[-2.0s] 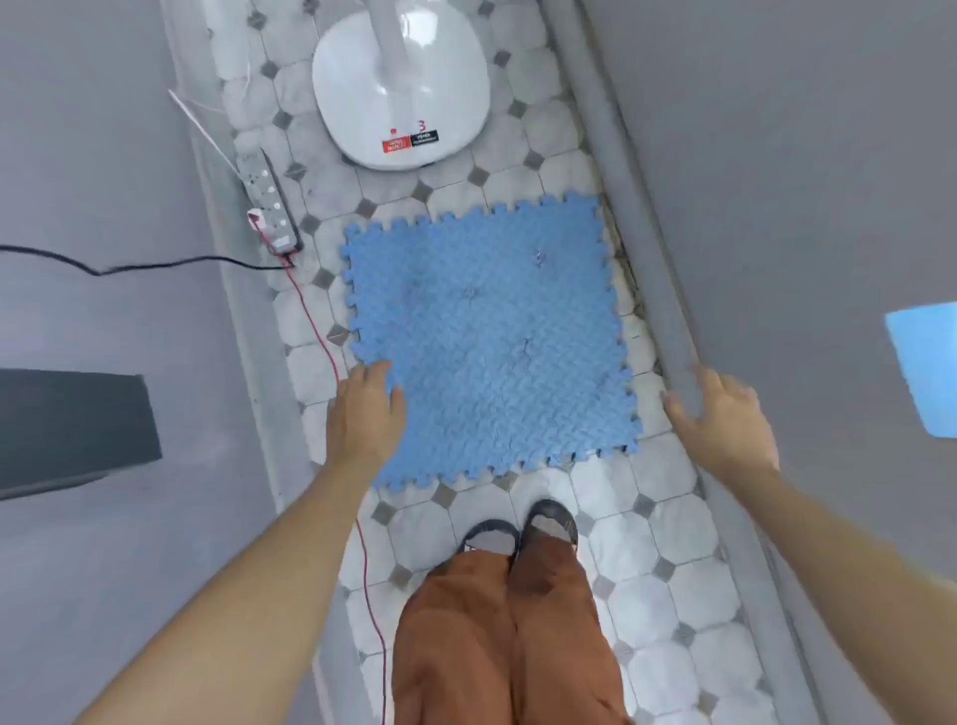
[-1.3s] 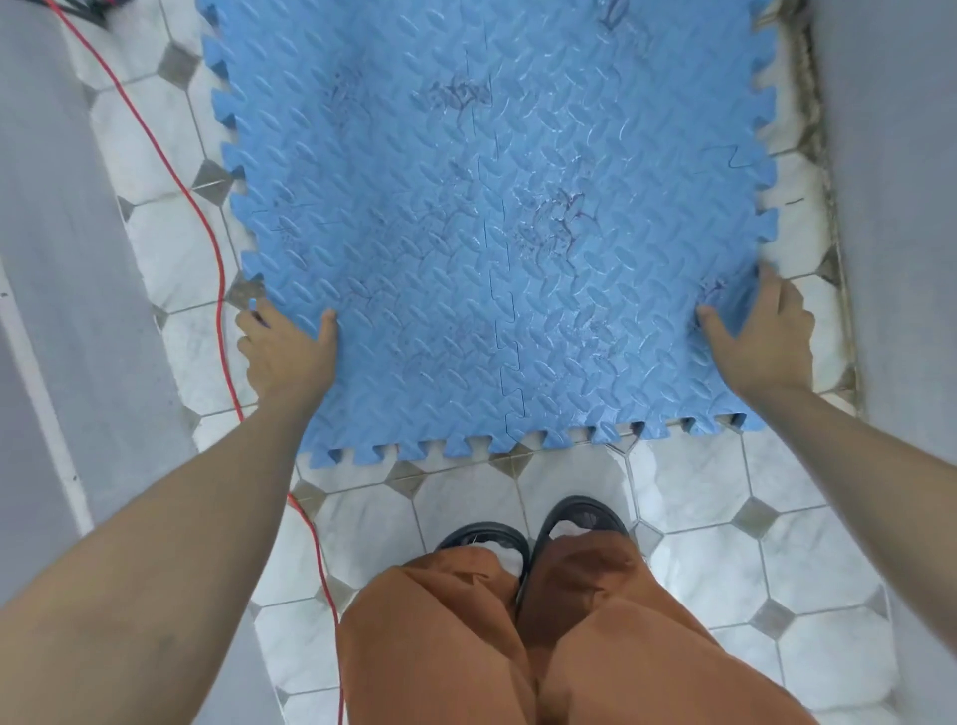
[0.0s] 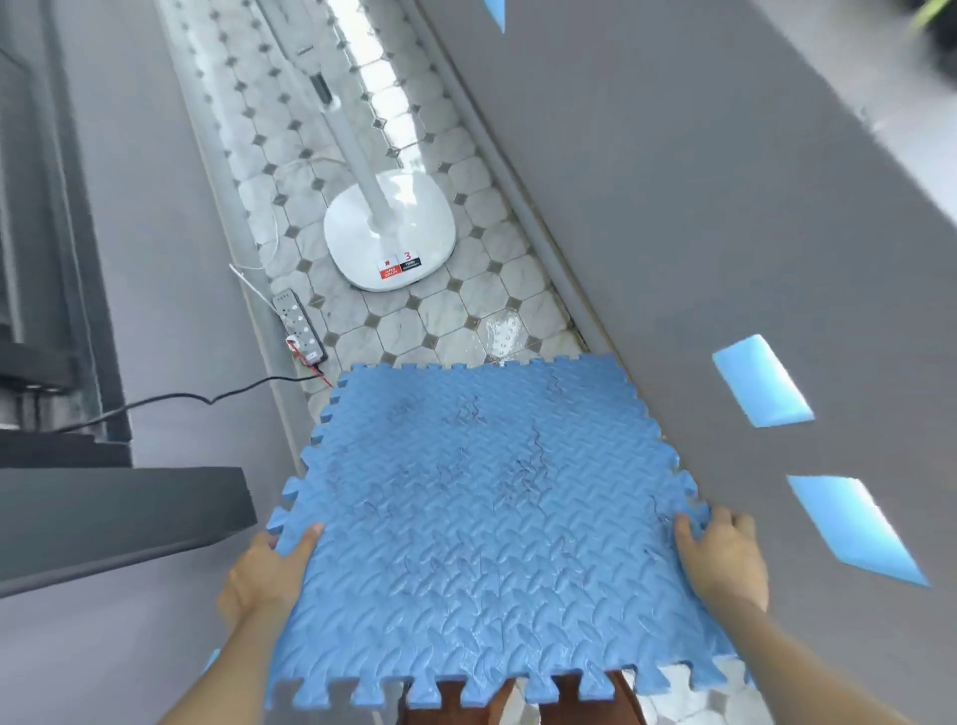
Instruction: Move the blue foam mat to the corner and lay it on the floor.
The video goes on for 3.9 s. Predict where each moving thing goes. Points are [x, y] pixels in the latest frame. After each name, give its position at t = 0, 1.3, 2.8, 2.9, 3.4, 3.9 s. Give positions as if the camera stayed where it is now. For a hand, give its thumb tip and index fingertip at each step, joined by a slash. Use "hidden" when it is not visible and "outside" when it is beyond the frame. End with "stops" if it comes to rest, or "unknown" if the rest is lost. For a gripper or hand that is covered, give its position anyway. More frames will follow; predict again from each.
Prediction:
blue foam puzzle mat: [486, 493] outside outside outside outside outside
left hand: [314, 524]/[272, 542] [608, 712]/[536, 640] outside outside outside outside
right hand: [682, 520]/[711, 518] outside outside outside outside outside

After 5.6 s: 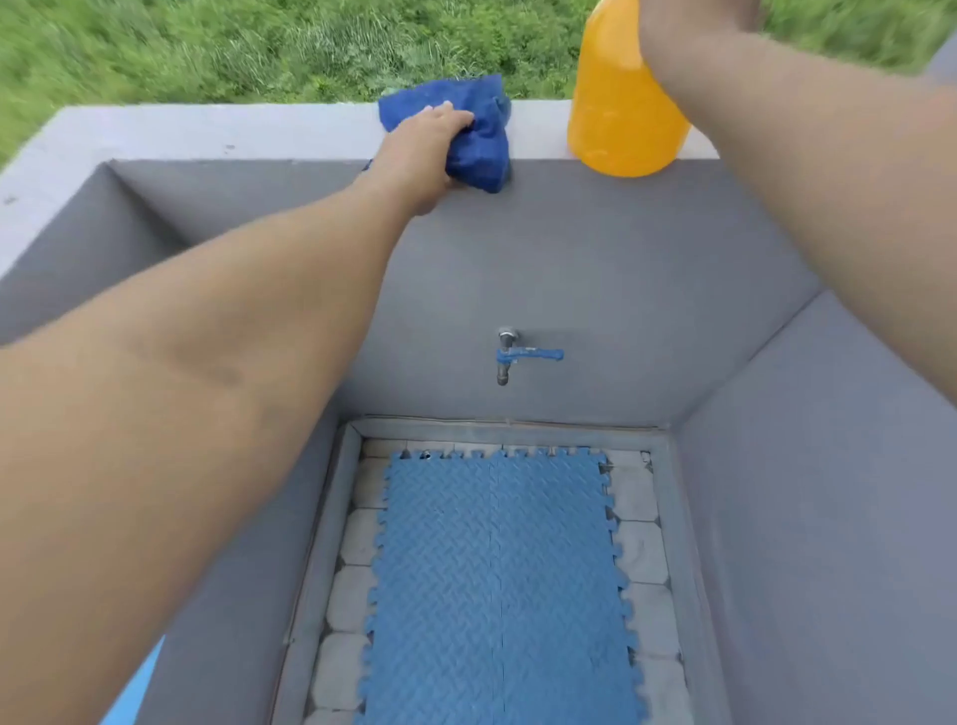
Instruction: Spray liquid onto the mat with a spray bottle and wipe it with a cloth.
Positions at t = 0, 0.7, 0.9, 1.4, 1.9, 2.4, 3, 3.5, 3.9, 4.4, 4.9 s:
dark blue cloth: hidden [377, 569] [389, 593] [414, 574] [411, 577] [396, 599] [395, 588] [395, 585] [396, 579] [395, 587] [394, 587]
orange spray bottle: hidden [570, 668] [547, 703] [528, 653] [520, 663] [510, 678] [547, 680] [554, 681] outside outside outside

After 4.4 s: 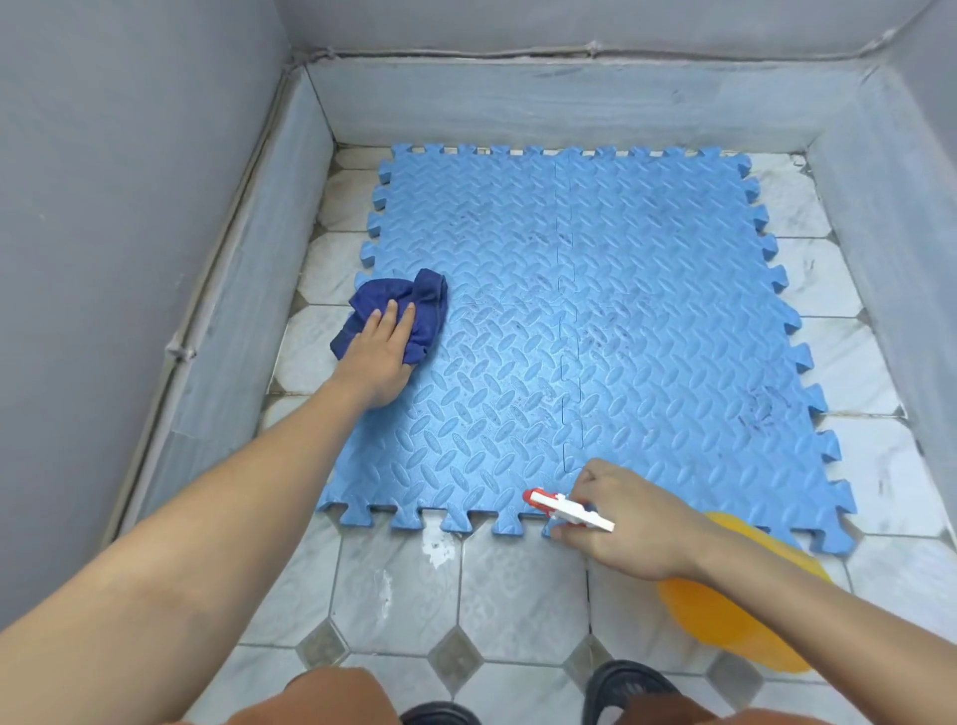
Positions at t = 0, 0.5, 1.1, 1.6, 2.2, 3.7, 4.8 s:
orange spray bottle: [725, 586] [709, 546] [831, 644] outside [742, 506] [761, 495] outside
left hand: [409, 354]/[403, 305] [408, 359]/[403, 305] [419, 354]/[404, 305] [411, 361]/[409, 310] [407, 369]/[408, 316] [400, 379]/[411, 320] unknown
right hand: [548, 527]/[581, 538] [613, 394]/[647, 423] [734, 476]/[762, 502] [840, 562]/[838, 574] [714, 334]/[737, 378] [752, 334]/[748, 367] outside

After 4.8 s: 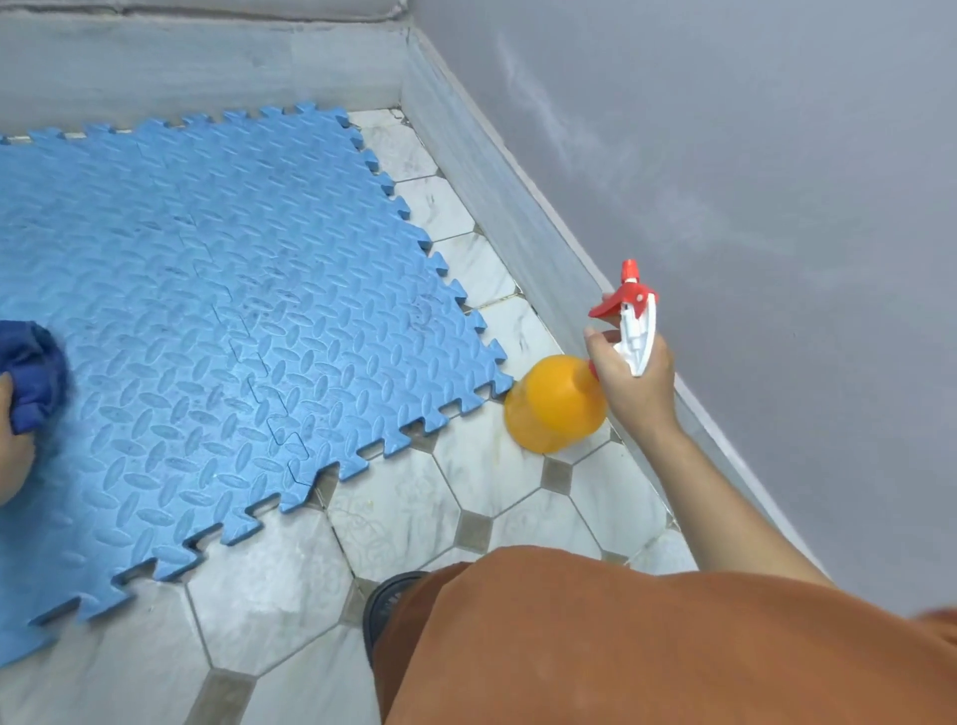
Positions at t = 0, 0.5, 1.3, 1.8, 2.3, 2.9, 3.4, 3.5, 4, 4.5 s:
dark blue cloth: hidden [15, 375] [39, 362] outside [67, 203] [15, 176] [140, 369] [19, 373] [204, 431] [114, 463]
orange spray bottle: [565, 396] [559, 404] [358, 368] stops
right hand: [595, 332]/[597, 324] [630, 326]/[683, 270] [245, 313]/[254, 274] [252, 268]/[274, 227] [249, 277]/[271, 239] [249, 280]/[270, 240] [251, 281]/[268, 241] [250, 280]/[268, 240] [262, 293]/[273, 249] [352, 348]/[361, 313]

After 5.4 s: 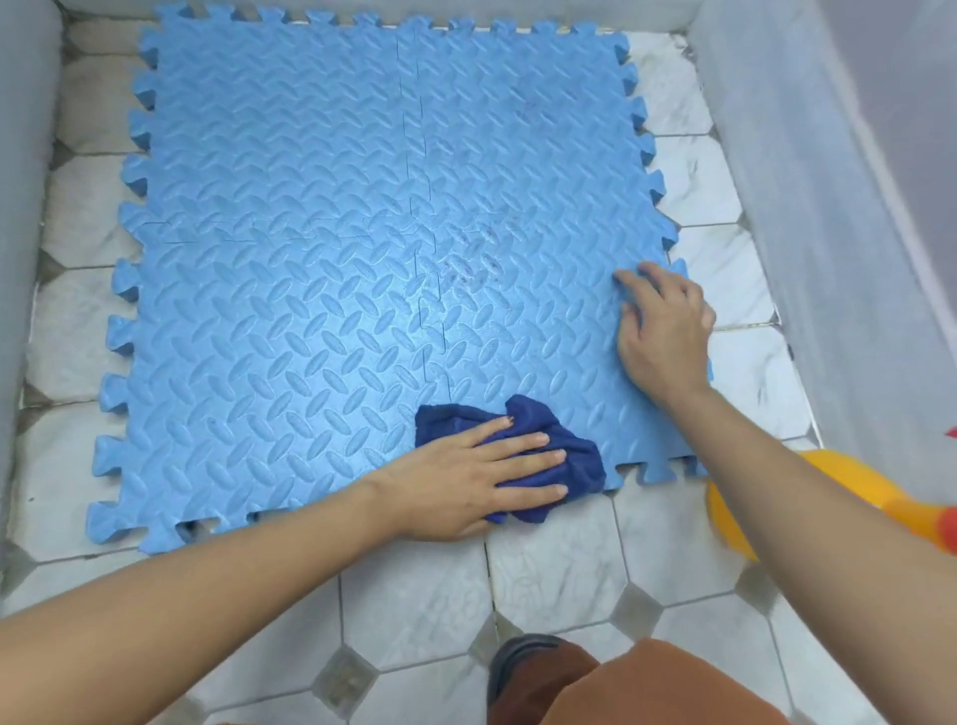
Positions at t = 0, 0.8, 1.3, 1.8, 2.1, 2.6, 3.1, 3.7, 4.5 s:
dark blue cloth: [513, 454] [548, 141] [629, 97] [433, 16] [556, 26] [415, 14] [367, 111] [573, 171] [654, 271]
left hand: [496, 506]/[546, 473] [543, 233]/[566, 193] [620, 186]/[646, 162] [446, 48]/[439, 27] [568, 64]/[574, 33] [422, 71]/[417, 44] [359, 187]/[353, 151] [549, 228]/[545, 184] [590, 342]/[611, 305]
right hand: [634, 303]/[624, 272] [647, 276]/[660, 232] [637, 272]/[647, 241] [638, 270]/[647, 241] [639, 263]/[647, 236] [632, 269]/[634, 237] [634, 267]/[632, 234] [690, 336]/[683, 296] [684, 327]/[681, 295]

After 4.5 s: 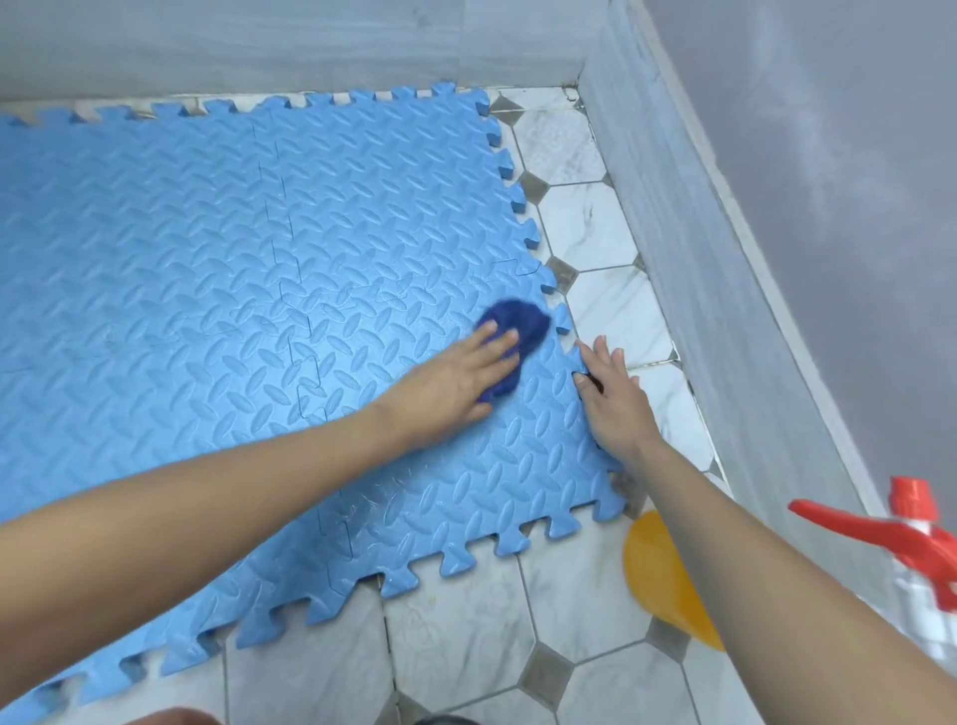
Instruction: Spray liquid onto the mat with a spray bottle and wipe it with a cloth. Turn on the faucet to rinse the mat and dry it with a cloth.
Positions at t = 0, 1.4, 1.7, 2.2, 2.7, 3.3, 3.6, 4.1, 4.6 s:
dark blue cloth: [505, 341] hidden [51, 391] outside hidden hidden hidden hidden hidden
left hand: [486, 397]/[506, 358] [319, 419]/[334, 356] [308, 332]/[292, 295] [281, 339]/[258, 273] [221, 354]/[195, 319] outside outside outside outside
right hand: [582, 372]/[580, 339] [536, 361]/[564, 332] [445, 396]/[443, 345] [474, 383]/[483, 338] [459, 209]/[469, 125] unknown

